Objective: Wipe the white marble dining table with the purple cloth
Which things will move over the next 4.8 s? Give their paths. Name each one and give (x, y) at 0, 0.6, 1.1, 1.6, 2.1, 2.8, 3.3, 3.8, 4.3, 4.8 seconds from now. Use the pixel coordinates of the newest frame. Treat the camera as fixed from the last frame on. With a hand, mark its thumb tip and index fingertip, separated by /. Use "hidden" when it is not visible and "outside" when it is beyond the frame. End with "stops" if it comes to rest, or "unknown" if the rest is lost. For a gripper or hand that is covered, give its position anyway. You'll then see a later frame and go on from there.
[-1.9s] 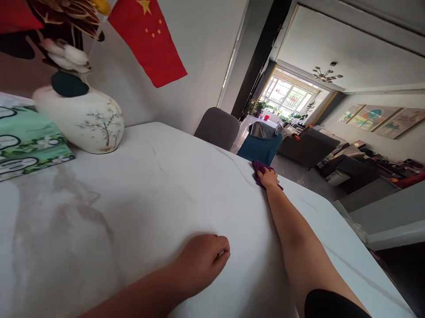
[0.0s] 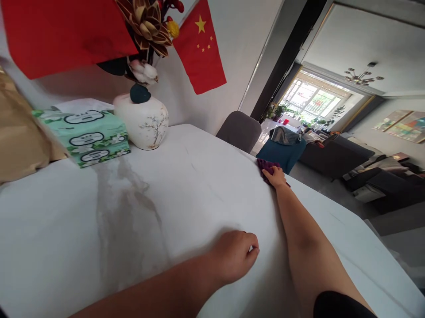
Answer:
purple cloth: (270, 170) (258, 314) (264, 290) (278, 181) (259, 264) outside outside (254, 179) (252, 183) outside
left hand: (255, 251)/(257, 259) (259, 231)/(255, 235) (261, 234)/(255, 239) (254, 228)/(250, 233) (258, 225)/(253, 227) (238, 204)/(230, 205) (199, 187)/(194, 190) (197, 187)/(193, 193) stops
right hand: (265, 171)/(269, 169) outside (266, 317)/(261, 275) (274, 181)/(276, 174) (250, 289)/(248, 251) outside outside (250, 178)/(251, 172) (248, 184)/(250, 176) outside

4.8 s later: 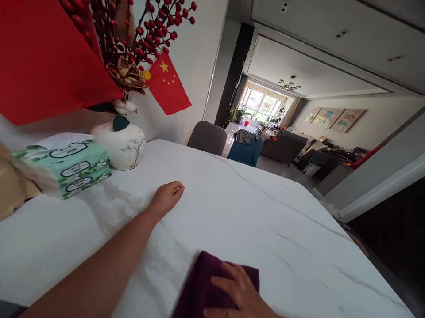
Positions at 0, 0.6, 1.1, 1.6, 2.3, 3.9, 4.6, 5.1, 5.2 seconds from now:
purple cloth: (218, 286) (238, 186) (238, 181) (238, 283) (251, 189) hidden (200, 183) (196, 226) (196, 226)
right hand: outside/(203, 314) (235, 187)/(234, 181) (234, 183)/(236, 176) outside/(236, 290) (249, 189)/(248, 183) unknown

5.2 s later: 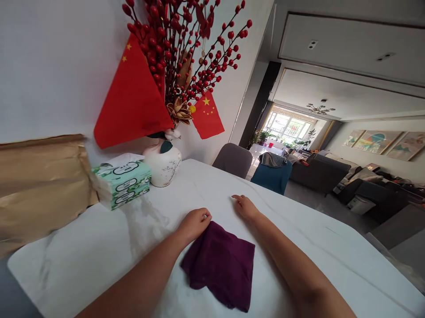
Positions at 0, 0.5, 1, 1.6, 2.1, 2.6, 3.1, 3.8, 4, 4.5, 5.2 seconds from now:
purple cloth: (221, 264) (221, 264) (221, 264) (221, 264) (221, 264) (221, 264) (221, 264) (223, 225) (230, 198) (238, 182) (267, 190)
left hand: (210, 217)/(209, 223) (211, 219)/(210, 224) (212, 219)/(210, 224) (212, 219)/(210, 224) (213, 218)/(210, 224) (213, 218)/(210, 224) (210, 216)/(209, 220) (208, 212)/(209, 212) (208, 212)/(209, 214) (211, 216)/(210, 219) (210, 216)/(210, 220)
right hand: (238, 201)/(232, 196) (236, 199)/(229, 193) (236, 199)/(229, 193) (237, 199)/(229, 194) (240, 200)/(235, 195) (237, 195)/(239, 201) (225, 216)/(221, 209) (224, 243)/(215, 224) (229, 206)/(225, 195) (234, 182)/(235, 177) (263, 193)/(266, 187)

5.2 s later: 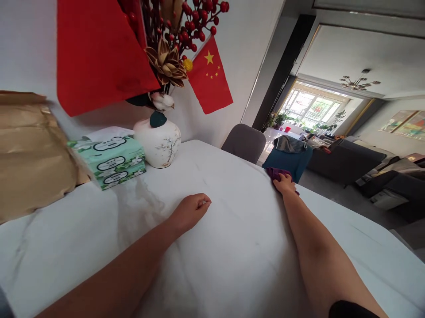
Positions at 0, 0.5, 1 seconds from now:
purple cloth: (280, 178) (240, 229) outside
left hand: (210, 204)/(209, 207) (211, 200)/(209, 201) (231, 288)/(229, 242)
right hand: (275, 180)/(278, 174) (239, 256)/(235, 227) unknown

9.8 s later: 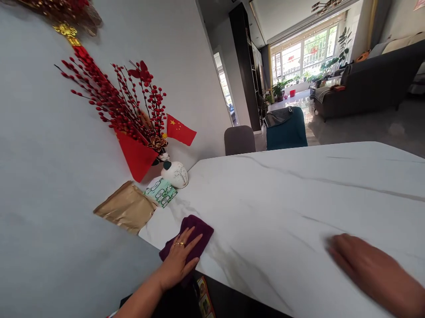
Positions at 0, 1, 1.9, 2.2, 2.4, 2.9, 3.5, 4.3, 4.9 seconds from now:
purple cloth: (187, 242) (214, 176) (209, 237) (220, 196) (217, 181) (214, 179) (223, 245) (209, 182) (214, 198)
left hand: (196, 256)/(201, 236) (222, 175)/(220, 171) (218, 238)/(222, 224) (229, 197)/(229, 188) (225, 179)/(223, 174) (223, 177)/(220, 173) (229, 259)/(237, 237) (219, 178)/(216, 174) (224, 198)/(224, 190)
right hand: (320, 245)/(329, 255) (284, 230)/(292, 240) (289, 236)/(298, 243) (286, 234)/(296, 242) (286, 232)/(294, 241) (286, 229)/(295, 238) (290, 235)/(299, 241) (286, 232)/(295, 242) (290, 232)/(297, 240)

